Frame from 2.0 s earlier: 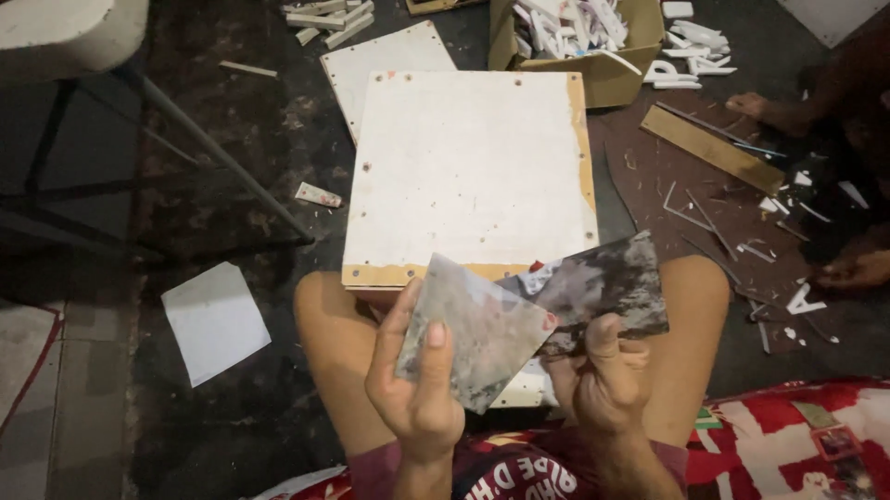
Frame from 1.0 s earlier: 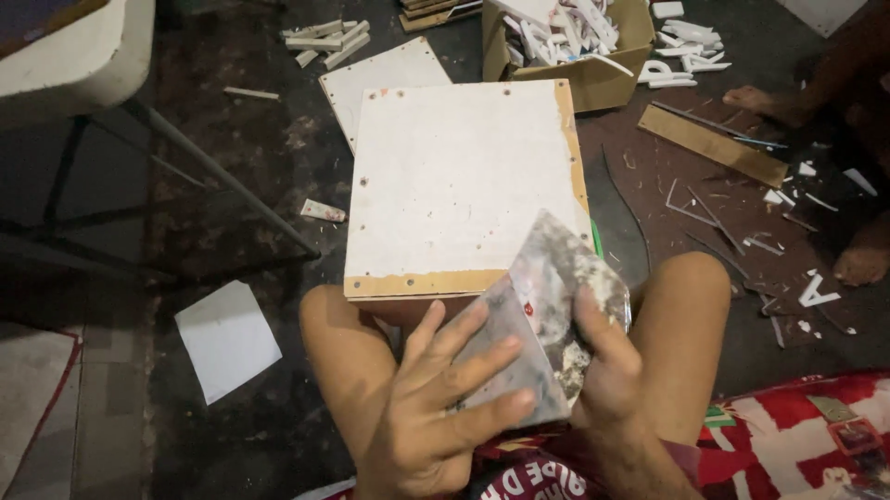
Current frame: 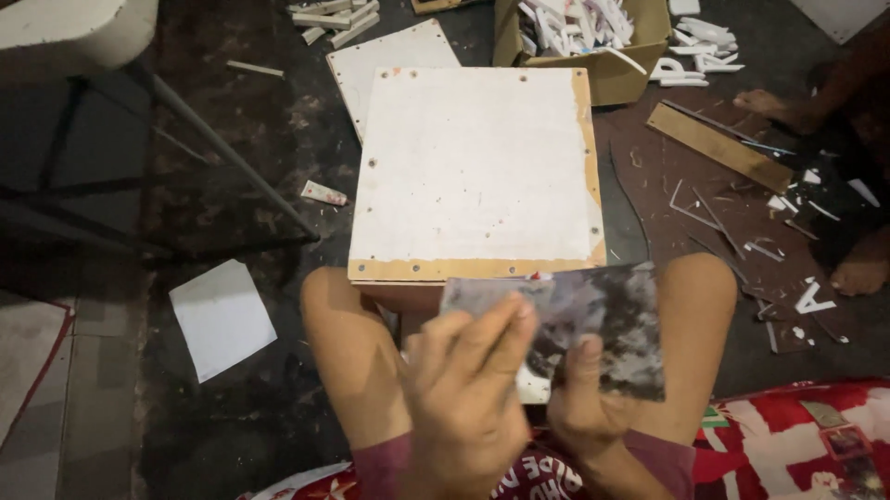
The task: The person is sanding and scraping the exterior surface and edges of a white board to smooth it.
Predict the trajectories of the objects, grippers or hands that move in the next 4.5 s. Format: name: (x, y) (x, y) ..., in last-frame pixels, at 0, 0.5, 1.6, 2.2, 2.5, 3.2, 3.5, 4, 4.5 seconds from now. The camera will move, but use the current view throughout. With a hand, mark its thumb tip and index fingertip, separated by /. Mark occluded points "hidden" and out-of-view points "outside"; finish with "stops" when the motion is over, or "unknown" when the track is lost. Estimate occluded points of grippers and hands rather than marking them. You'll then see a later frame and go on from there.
small gray plastic scraper: (494, 319) (490, 317) (498, 317) (488, 317) (483, 322) (441, 320) (476, 361) (458, 320) (519, 335)
dark putty-stained mixing plate: (591, 328) (582, 329) (586, 321) (582, 309) (589, 300) (602, 300) (595, 299) (557, 344) (599, 320)
left hand: (514, 360)/(530, 308) (511, 350)/(522, 306) (522, 359)/(536, 311) (506, 337)/(518, 300) (493, 342)/(509, 305) (434, 348)/(463, 296) (446, 359)/(433, 305) (422, 323)/(409, 280) (505, 374)/(543, 348)
right hand: (582, 344)/(586, 318) (569, 342)/(580, 332) (576, 339)/(581, 331) (586, 329)/(568, 335) (597, 312)/(581, 337) (642, 301)/(628, 258) (636, 323)/(563, 330) (567, 357)/(549, 342) (611, 325)/(599, 284)

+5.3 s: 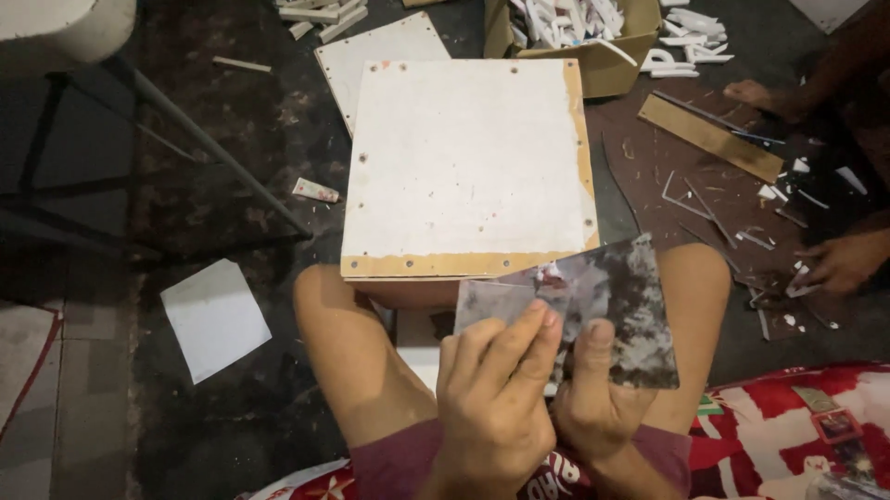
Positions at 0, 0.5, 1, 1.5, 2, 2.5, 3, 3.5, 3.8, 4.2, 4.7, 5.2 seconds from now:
small gray plastic scraper: (503, 326) (506, 321) (492, 318) (477, 320) (504, 316) (503, 316) (495, 318) (480, 315) (496, 336) (505, 335) (504, 324) (497, 319)
dark putty-stained mixing plate: (595, 311) (595, 309) (582, 313) (614, 301) (622, 318) (618, 315) (598, 316) (617, 304) (609, 319) (624, 318) (617, 310) (604, 314)
left hand: (539, 370)/(553, 318) (534, 357)/(551, 311) (517, 336)/(527, 293) (497, 348)/(514, 312) (506, 348)/(534, 303) (532, 364)/(547, 309) (522, 346)/(535, 298) (499, 349)/(509, 307) (517, 355)/(524, 309) (500, 357)/(519, 309) (544, 371)/(560, 316) (524, 348)/(536, 299)
right hand: (593, 329)/(593, 301) (588, 330)/(581, 309) (579, 330)/(572, 323) (626, 307)/(613, 299) (639, 329)/(646, 269) (608, 329)/(602, 311) (596, 331)/(588, 309) (622, 310)/(610, 316) (630, 328)/(632, 274) (640, 325)/(627, 290) (608, 330)/(603, 311) (598, 331)/(586, 334)

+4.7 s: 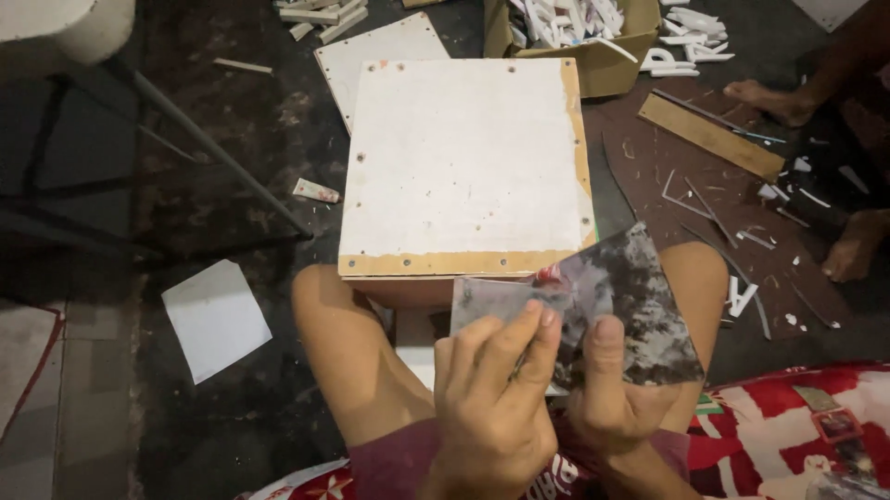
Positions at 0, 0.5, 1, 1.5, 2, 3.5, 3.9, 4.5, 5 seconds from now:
small gray plastic scraper: (501, 322) (493, 317) (485, 320) (495, 321) (487, 333) (516, 323) (476, 319) (508, 318) (515, 318)
dark putty-stained mixing plate: (615, 308) (601, 312) (605, 304) (597, 303) (593, 315) (615, 315) (613, 309) (611, 320) (605, 310)
left hand: (541, 369)/(556, 314) (521, 346)/(532, 297) (508, 342)/(521, 299) (497, 350)/(526, 312) (499, 354)/(499, 308) (535, 358)/(551, 309) (491, 335)/(494, 292) (524, 349)/(534, 303) (532, 356)/(553, 311)
right hand: (606, 328)/(600, 309) (596, 330)/(584, 333) (601, 319)/(588, 328) (601, 315)/(588, 339) (614, 323)/(601, 280) (607, 330)/(595, 314) (621, 322)/(618, 302) (609, 326)/(597, 314) (604, 319)/(585, 325)

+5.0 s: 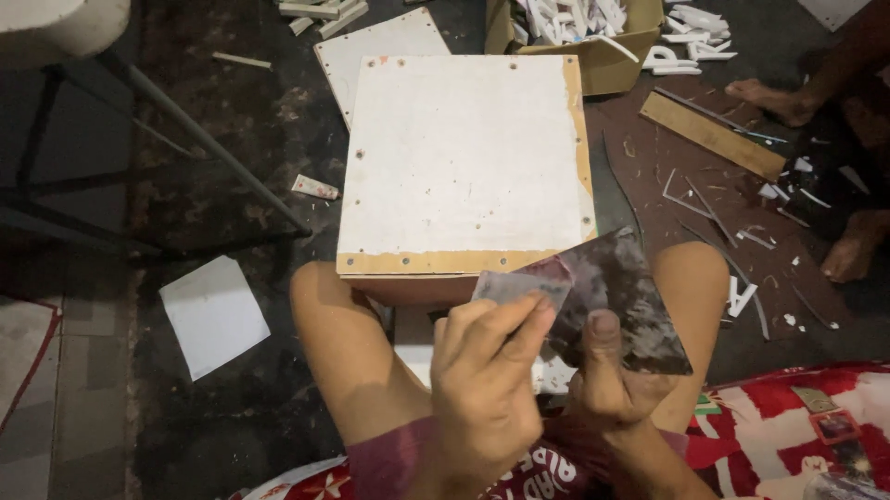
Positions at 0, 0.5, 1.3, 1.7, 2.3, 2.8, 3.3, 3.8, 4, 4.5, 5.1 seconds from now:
small gray plastic scraper: (515, 312) (530, 327) (508, 298) (484, 305) (463, 364) (430, 306) (480, 327) (479, 339) (475, 355) (460, 325) (486, 350)
dark putty-stained mixing plate: (605, 306) (600, 293) (604, 299) (613, 301) (545, 374) (568, 307) (585, 302) (587, 310) (610, 275) (591, 295) (595, 285)
left hand: (531, 351)/(553, 307) (526, 358)/(554, 315) (505, 355)/(541, 316) (480, 353)/(516, 301) (441, 331)/(428, 293) (401, 319)/(404, 324) (484, 351)/(472, 301) (494, 365)/(504, 315) (469, 356)/(484, 319) (449, 360)/(460, 316) (465, 353)/(456, 300)
right hand: (604, 315)/(585, 321) (610, 301)/(606, 303) (630, 309)/(621, 263) (637, 307)/(637, 265) (552, 336)/(513, 321) (598, 301)/(573, 284) (609, 301)/(591, 300) (612, 307)/(601, 273) (632, 280)/(629, 238) (622, 289)/(615, 252) (620, 307)/(595, 292)

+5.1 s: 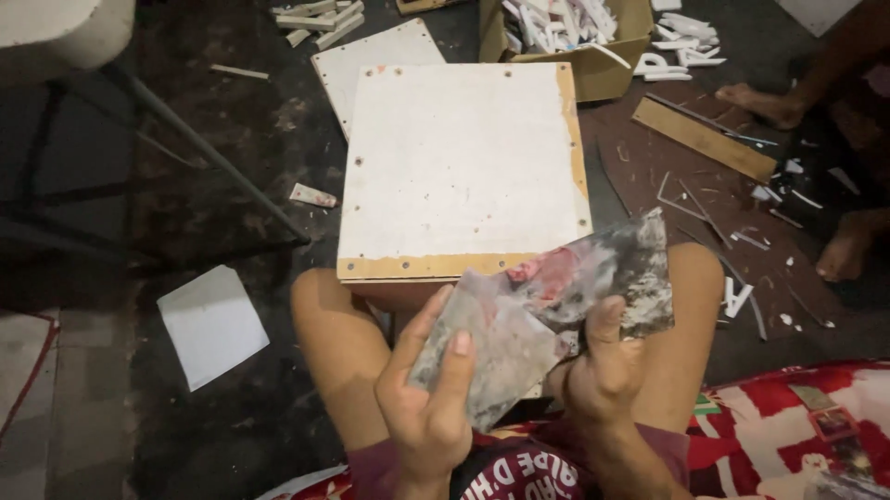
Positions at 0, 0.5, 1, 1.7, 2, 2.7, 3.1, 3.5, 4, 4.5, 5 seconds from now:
small gray plastic scraper: (484, 347) (468, 334) (485, 346) (475, 336) (489, 334) (457, 335) (516, 327) (514, 316) (520, 318) (509, 319) (457, 310)
dark putty-stained mixing plate: (590, 283) (560, 325) (562, 358) (573, 312) (586, 308) (590, 290) (590, 316) (590, 321) (591, 313) (594, 310) (603, 305)
left hand: (464, 350)/(454, 299) (440, 325)/(430, 280) (468, 355)/(474, 301) (470, 364)/(477, 314) (498, 354)/(507, 305) (472, 343)/(466, 299) (543, 362)/(557, 319) (532, 359)/(551, 307) (524, 354)/(551, 311) (517, 349)/(531, 314) (475, 344)/(490, 305)
right hand: (614, 303)/(590, 290) (560, 338)/(554, 359) (569, 389)/(532, 314) (611, 306)/(595, 287) (623, 308)/(606, 292) (624, 303)/(575, 319) (592, 337)/(581, 348) (589, 332)/(597, 317) (600, 323)/(600, 290) (622, 310)/(603, 279) (622, 317)/(596, 324)

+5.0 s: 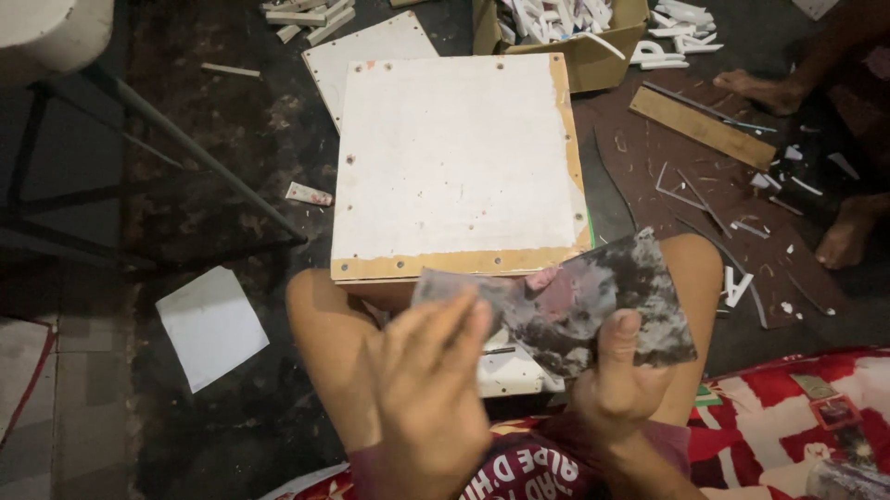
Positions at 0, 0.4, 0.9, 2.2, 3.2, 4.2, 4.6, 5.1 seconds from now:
small gray plastic scraper: (453, 312) (502, 322) (476, 314) (512, 318) (440, 309) (466, 331) (405, 314) (436, 315)
dark putty-stained mixing plate: (604, 306) (603, 304) (621, 292) (609, 306) (629, 293) (560, 317) (583, 309) (562, 328)
left hand: (472, 346)/(487, 307) (512, 356)/(535, 313) (492, 348)/(514, 307) (536, 350)/(557, 301) (442, 345)/(458, 296) (434, 325)/(430, 293) (367, 316)/(364, 282) (403, 311)/(396, 278)
right hand: (623, 319)/(597, 326) (617, 316)/(602, 325) (644, 299)/(615, 320) (612, 323)/(599, 322) (668, 293)/(661, 250) (566, 330)/(553, 334) (616, 300)/(592, 278) (583, 311)/(568, 316)

